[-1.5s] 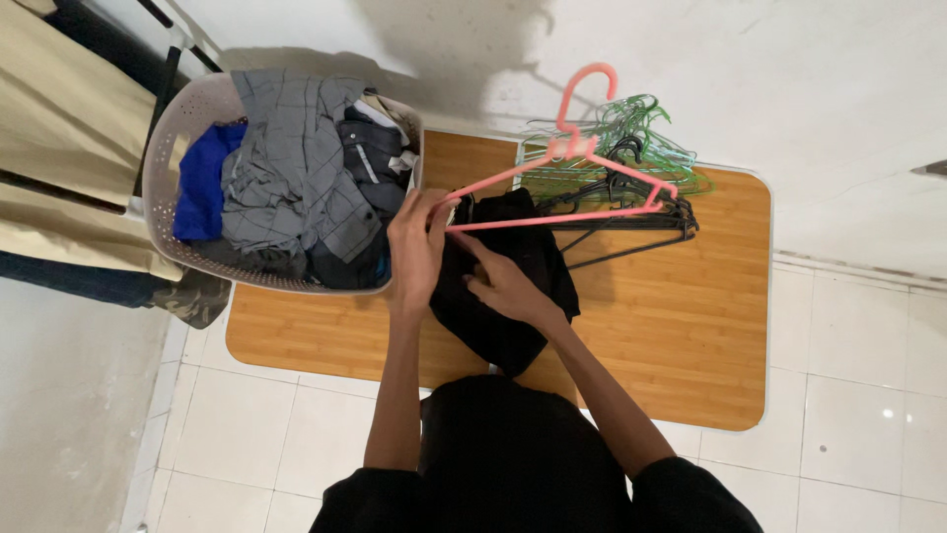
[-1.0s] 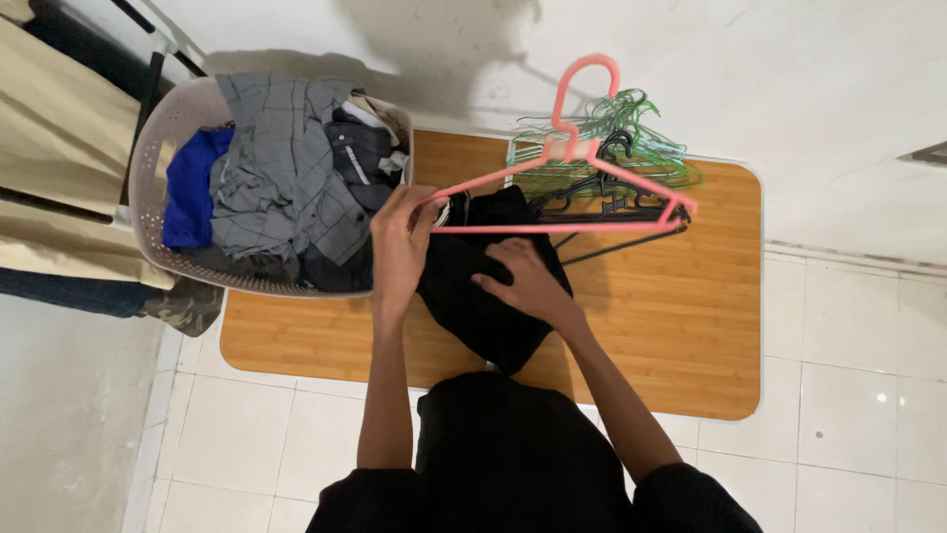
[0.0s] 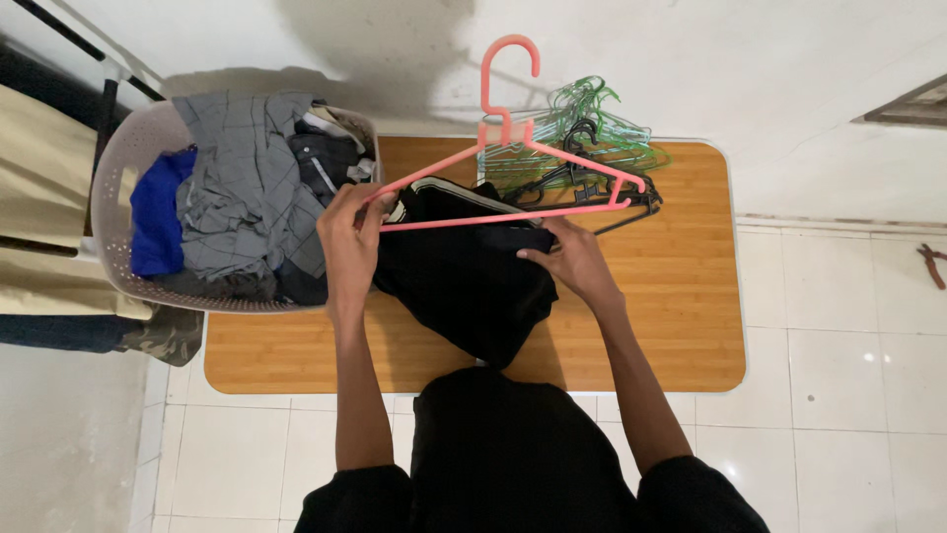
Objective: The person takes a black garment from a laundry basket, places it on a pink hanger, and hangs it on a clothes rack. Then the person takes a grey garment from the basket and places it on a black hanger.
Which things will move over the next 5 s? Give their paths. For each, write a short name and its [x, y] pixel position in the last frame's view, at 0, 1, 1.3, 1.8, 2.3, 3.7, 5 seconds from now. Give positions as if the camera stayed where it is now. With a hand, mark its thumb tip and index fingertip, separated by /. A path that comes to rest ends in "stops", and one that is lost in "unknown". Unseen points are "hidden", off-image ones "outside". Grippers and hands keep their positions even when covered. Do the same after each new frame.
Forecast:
pink plastic hanger: [506, 163] [500, 165] [502, 168] [503, 173] [492, 165] [486, 152] [492, 171]
left hand: [387, 193]/[388, 187] [385, 196]/[388, 192] [386, 196]/[386, 192] [388, 200]/[387, 195] [378, 195]/[376, 190] [372, 190]/[371, 184] [374, 204]/[374, 202]
right hand: [521, 254]/[542, 230] [556, 244]/[577, 242] [556, 270]/[569, 249] [560, 258]/[579, 253] [597, 278]/[582, 263] [519, 284]/[527, 274] [614, 222]/[609, 209]

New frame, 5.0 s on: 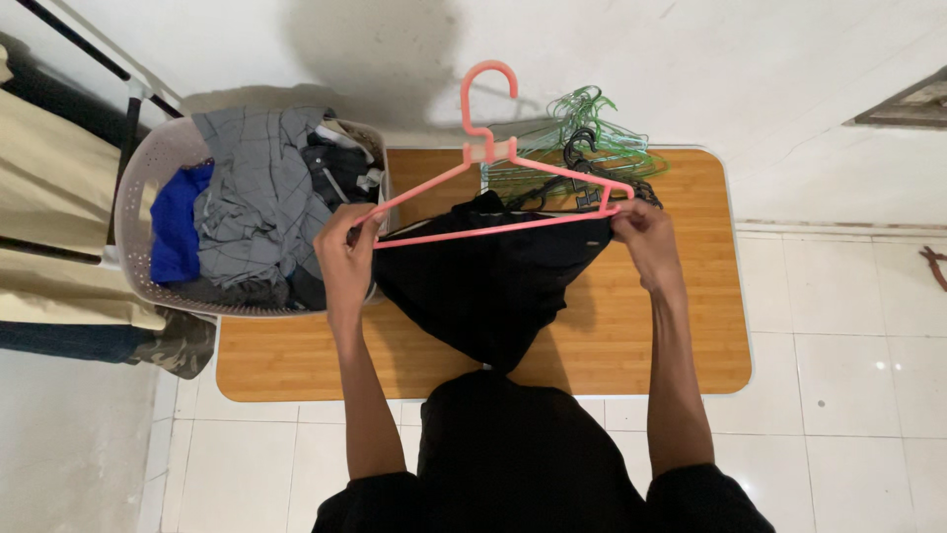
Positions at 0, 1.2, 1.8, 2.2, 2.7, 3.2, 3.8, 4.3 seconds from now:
pink plastic hanger: [493, 178] [501, 193] [490, 187] [490, 186] [510, 186] [517, 188] [482, 206] [464, 219]
black trousers: [488, 278] [489, 281] [484, 279] [483, 281] [489, 277] [479, 286] [463, 299] [470, 307]
left hand: [379, 211]/[380, 209] [388, 223]/[388, 222] [374, 218]/[376, 213] [373, 214]/[374, 210] [391, 219]/[391, 214] [402, 226]/[398, 219] [377, 261]/[378, 257] [402, 305]/[402, 303]
right hand: [613, 225]/[608, 213] [616, 218]/[626, 202] [608, 226]/[614, 208] [605, 224]/[614, 202] [597, 216]/[625, 180] [571, 194]/[577, 172] [560, 197]/[566, 180] [405, 342]/[401, 314]

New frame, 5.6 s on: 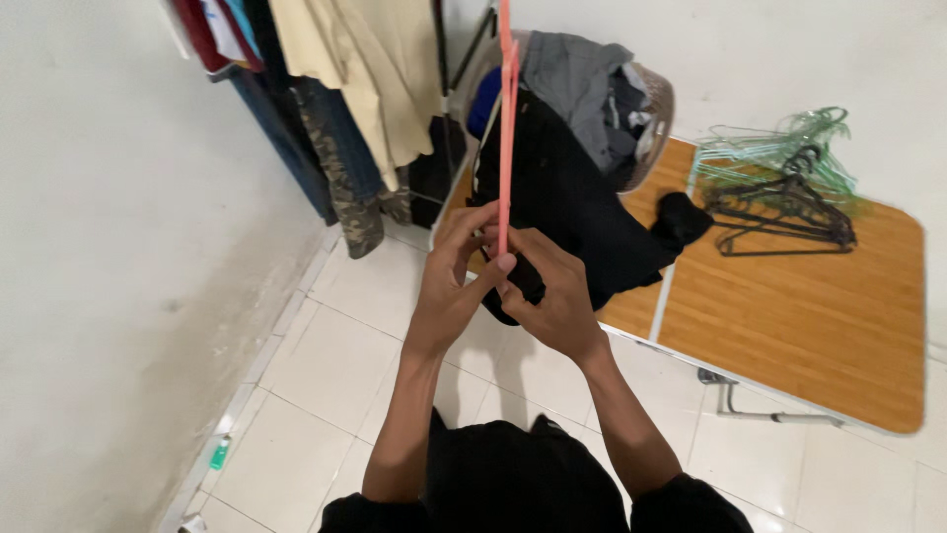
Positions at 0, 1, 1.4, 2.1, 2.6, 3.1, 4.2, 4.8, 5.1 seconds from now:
pink plastic hanger: [506, 126] outside outside outside outside outside outside outside outside
black trousers: [570, 200] [378, 151] [376, 80] outside outside outside outside outside outside
left hand: [514, 258]/[509, 207] [351, 54]/[352, 20] outside outside outside outside outside outside outside
right hand: [499, 281]/[495, 233] [352, 93]/[349, 42] outside outside outside outside outside outside outside

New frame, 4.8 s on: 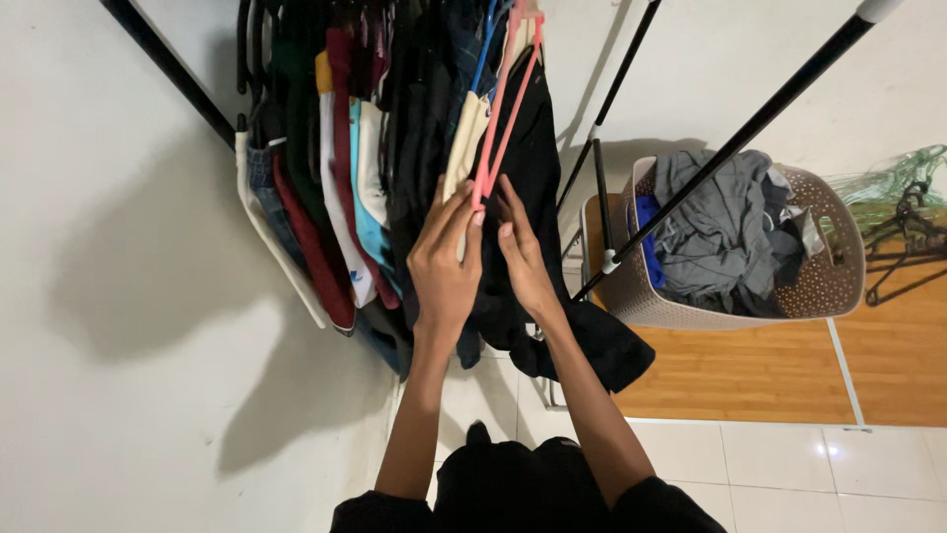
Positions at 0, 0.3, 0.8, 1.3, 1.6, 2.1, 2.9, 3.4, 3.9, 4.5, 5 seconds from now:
pink plastic hanger: [503, 96] [529, 102] [532, 91] [525, 87] [545, 92] [567, 85] [408, 153] stops
black trousers: [536, 222] [554, 216] [559, 204] [558, 209] [560, 202] [554, 217] [449, 210] stops
left hand: [476, 213]/[475, 189] [511, 220]/[510, 195] [489, 206]/[486, 174] [490, 211]/[493, 177] [503, 207]/[503, 175] [538, 211]/[542, 177] [617, 235]/[628, 210] [726, 303]/[731, 277] [786, 334]/[791, 310] [821, 257]/[818, 240] [758, 231]/[750, 217]
right hand: [507, 226]/[503, 183] [524, 206]/[528, 169] [504, 202]/[510, 178] [495, 191]/[496, 186] [508, 192]/[510, 161] [557, 184]/[558, 147] [642, 228]/[629, 201] [745, 299]/[728, 283] [836, 345]/[820, 329] [863, 268]/[852, 257] [795, 232]/[788, 225]

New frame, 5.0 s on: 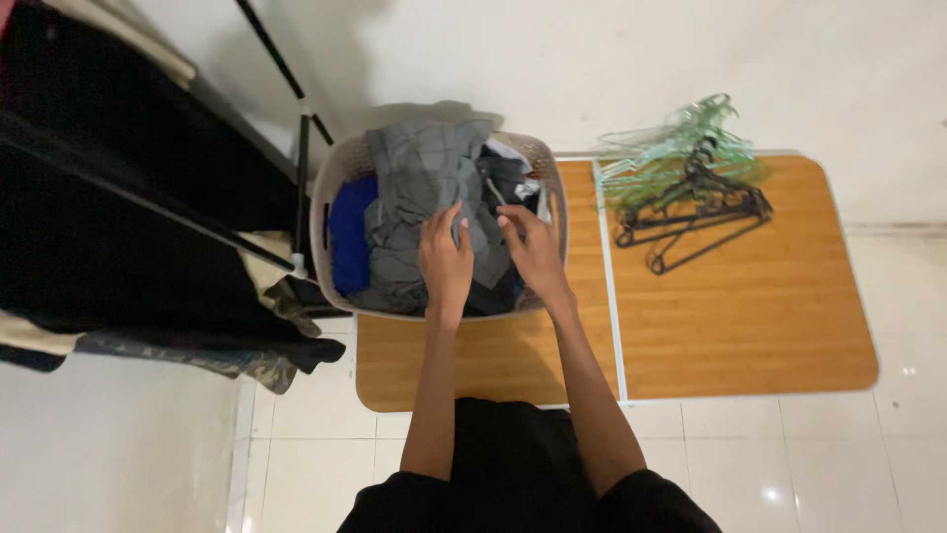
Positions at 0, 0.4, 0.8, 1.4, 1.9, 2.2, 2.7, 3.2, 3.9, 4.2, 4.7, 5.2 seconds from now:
grey checked garment: [426, 200] [426, 200] [448, 186] [467, 185] [525, 180] [561, 185] [600, 200] [617, 206] [650, 226] [720, 216] [776, 235] [827, 228]
left hand: [464, 219]/[459, 202] [448, 225]/[435, 204] [460, 241]/[440, 206] [494, 217]/[489, 210] [571, 196]/[572, 175] [550, 224]/[539, 162] [614, 214]/[603, 198] [661, 214]/[658, 198] [573, 233]/[565, 215] [648, 212]/[641, 196] [748, 223]/[750, 203] [733, 243]/[728, 231]
right hand: [501, 217]/[503, 208] [462, 233]/[469, 189] [481, 218]/[481, 209] [527, 195]/[528, 171] [571, 210]/[572, 180] [629, 207]/[629, 178] [675, 207]/[695, 154] [667, 235]/[675, 194] [726, 226]/[745, 197] [746, 228]/[770, 201] [742, 248]/[774, 194] [829, 225]/[856, 200]

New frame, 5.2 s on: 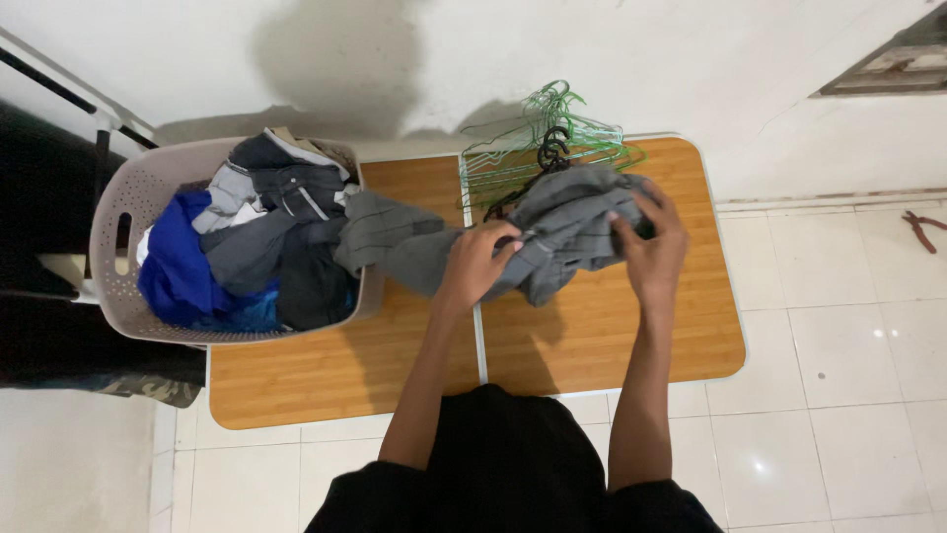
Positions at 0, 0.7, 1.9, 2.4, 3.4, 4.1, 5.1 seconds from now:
grey checked garment: [511, 237] [509, 248] [518, 251] [467, 272] [459, 265] [462, 283] [476, 269]
left hand: [522, 244]/[518, 232] [418, 238]/[406, 199] [506, 246]/[492, 223] [434, 236]/[427, 230] [441, 215]/[436, 213] [506, 244]/[501, 210] [491, 222]/[481, 202]
right hand: [611, 217]/[631, 190] [621, 217]/[639, 189] [542, 240]/[552, 212] [509, 252]/[515, 239] [501, 287]/[510, 270] [527, 249]/[526, 238] [524, 236]/[533, 224]

